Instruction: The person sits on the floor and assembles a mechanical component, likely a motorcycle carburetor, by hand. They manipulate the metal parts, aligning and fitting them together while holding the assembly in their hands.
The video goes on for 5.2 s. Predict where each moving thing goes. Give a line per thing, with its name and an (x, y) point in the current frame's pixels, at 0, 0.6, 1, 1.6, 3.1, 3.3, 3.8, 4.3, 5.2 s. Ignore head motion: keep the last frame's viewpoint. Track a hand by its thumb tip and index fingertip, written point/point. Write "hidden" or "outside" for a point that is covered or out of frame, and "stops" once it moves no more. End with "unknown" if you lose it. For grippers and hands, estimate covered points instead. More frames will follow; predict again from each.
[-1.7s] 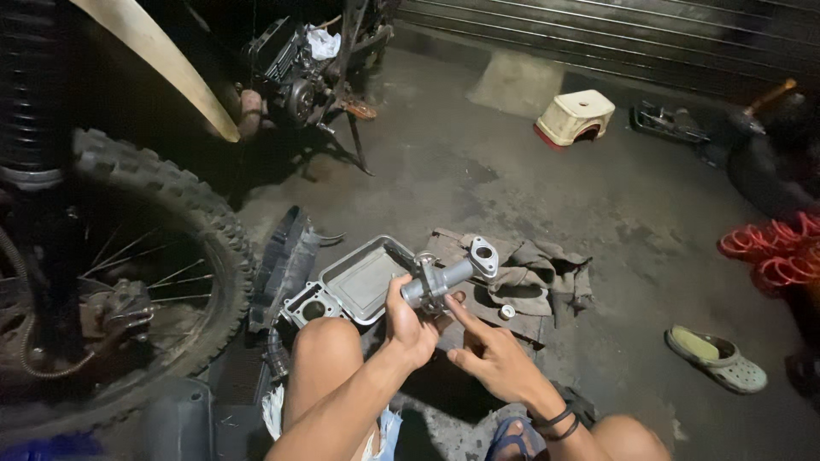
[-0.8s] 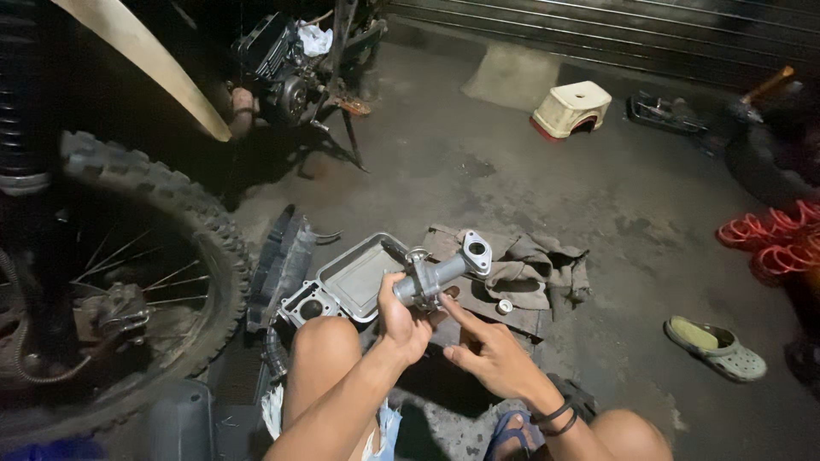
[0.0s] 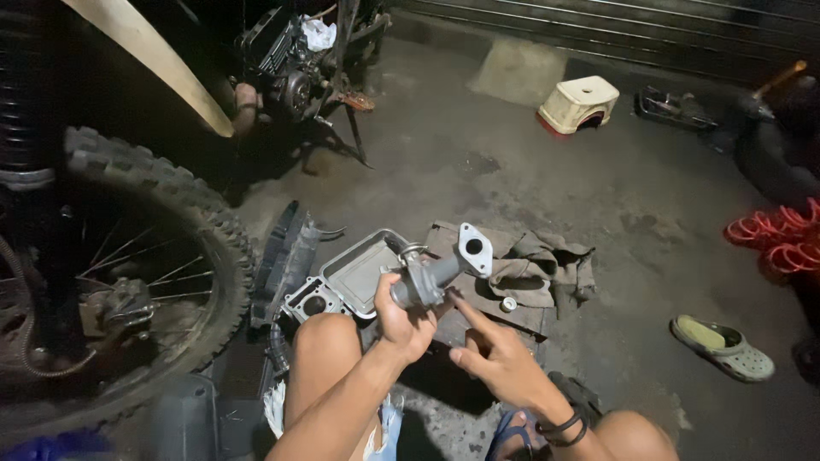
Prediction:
silver metal carburetor with intake manifold: (437, 274) (473, 297) (457, 315) (435, 329) (440, 313) (445, 305) (440, 283) (456, 285) (463, 283)
left hand: (402, 275)/(427, 259) (442, 283)/(456, 262) (400, 269)/(444, 272) (406, 271)/(424, 294) (407, 262)/(420, 264) (417, 262)/(421, 268) (401, 262)/(401, 273) (417, 288)/(415, 250) (426, 271)/(436, 259)
right hand: (450, 350)/(448, 294) (489, 334)/(473, 304) (454, 358)/(459, 301) (455, 354)/(443, 316) (502, 355)/(471, 330) (521, 314)/(516, 277) (490, 322)/(525, 269) (517, 297)/(530, 270) (522, 309)/(549, 259)

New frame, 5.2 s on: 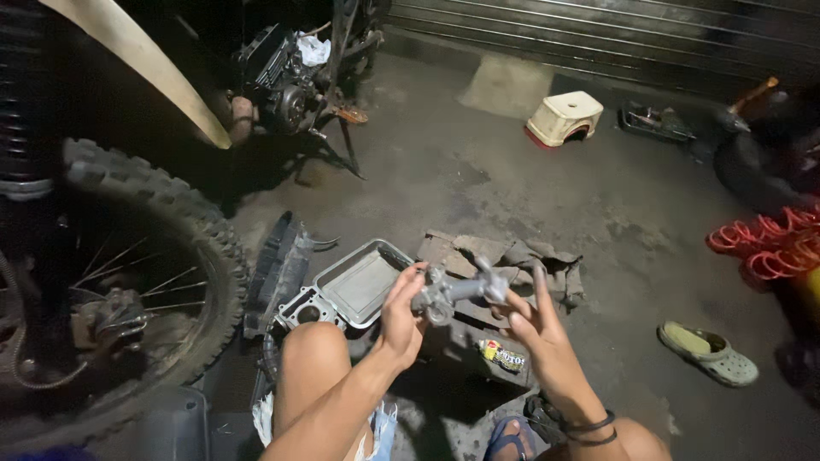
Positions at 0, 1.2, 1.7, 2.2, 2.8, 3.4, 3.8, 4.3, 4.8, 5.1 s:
left hand: (420, 278)/(430, 267) (441, 308)/(435, 278) (442, 312)/(436, 282) (454, 312)/(449, 286) (447, 307)/(442, 284) (434, 301)/(430, 279) (436, 302)/(432, 281) (444, 309)/(441, 289) (445, 310)/(445, 292) (450, 314)/(451, 296)
right hand: (514, 314)/(540, 265) (463, 345)/(462, 285) (460, 351)/(468, 285) (479, 335)/(478, 280) (473, 335)/(474, 283) (463, 339)/(471, 278) (463, 341)/(471, 280) (465, 341)/(469, 279) (472, 329)/(471, 276) (468, 337)/(470, 282)

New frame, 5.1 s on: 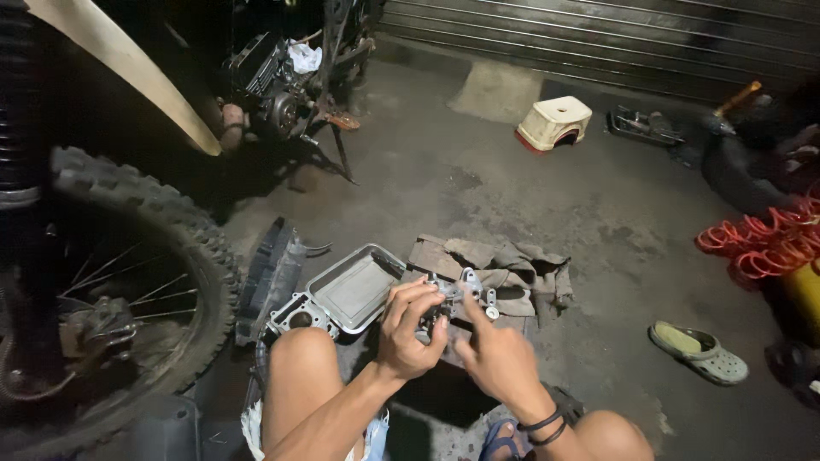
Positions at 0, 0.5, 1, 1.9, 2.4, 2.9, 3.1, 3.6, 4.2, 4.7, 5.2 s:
silver metal carburetor with intake manifold: (450, 293) (441, 293) (440, 296) (433, 288) (435, 290) (441, 293) stops
left hand: (440, 315)/(440, 298) (421, 302)/(420, 281) (414, 299)/(416, 278) (407, 289)/(404, 270) (405, 285)/(402, 270) (419, 287)/(409, 275) (419, 288)/(413, 276) (426, 299)/(424, 279) (428, 300)/(423, 281) (429, 303)/(428, 281) (433, 306)/(433, 282)
right hand: (459, 338)/(461, 285) (453, 342)/(453, 282) (446, 345)/(443, 288) (450, 340)/(448, 288) (442, 335)/(441, 288) (436, 344)/(438, 288) (441, 345)/(438, 287) (444, 341)/(447, 293) (446, 340)/(448, 293) (451, 342)/(450, 299) (454, 336)/(454, 303)

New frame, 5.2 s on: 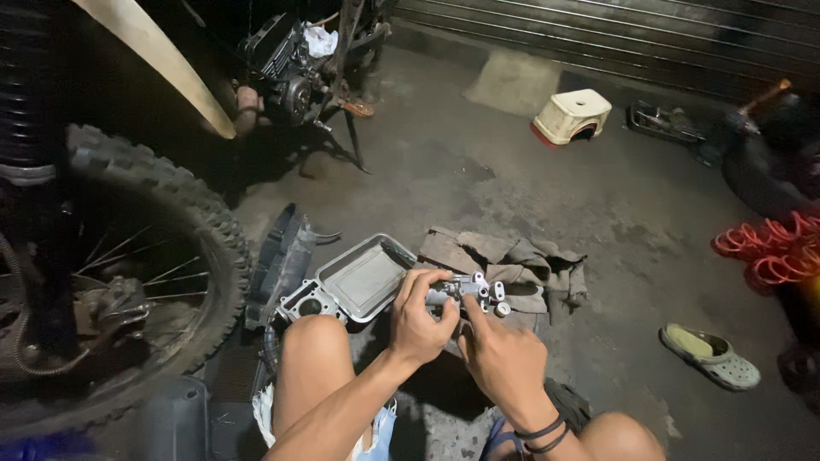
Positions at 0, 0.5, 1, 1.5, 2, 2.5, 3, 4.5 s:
left hand: (446, 300)/(447, 276) (447, 298)/(447, 275) (448, 304)/(450, 279) (448, 305)/(452, 282) (445, 306)/(448, 283) (453, 311)/(458, 291) (457, 315)/(462, 296) (425, 291)/(420, 275)
right hand: (465, 331)/(467, 298) (471, 332)/(466, 296) (470, 340)/(470, 301) (471, 334)/(471, 303) (465, 336)/(470, 290) (454, 341)/(463, 309) (460, 341)/(469, 313) (510, 320)/(518, 282)

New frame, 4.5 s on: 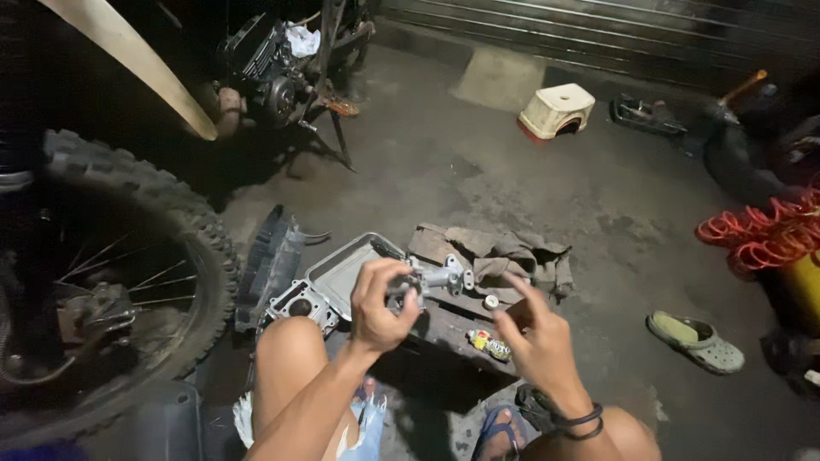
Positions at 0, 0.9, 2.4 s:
silver metal carburetor with intake manifold: (430, 279) (465, 287) (473, 293)
left hand: (410, 288)/(405, 272) (458, 326)/(450, 318) (455, 315)/(456, 287)
right hand: (495, 313)/(503, 275) (498, 300)/(515, 260) (518, 288)/(543, 256)

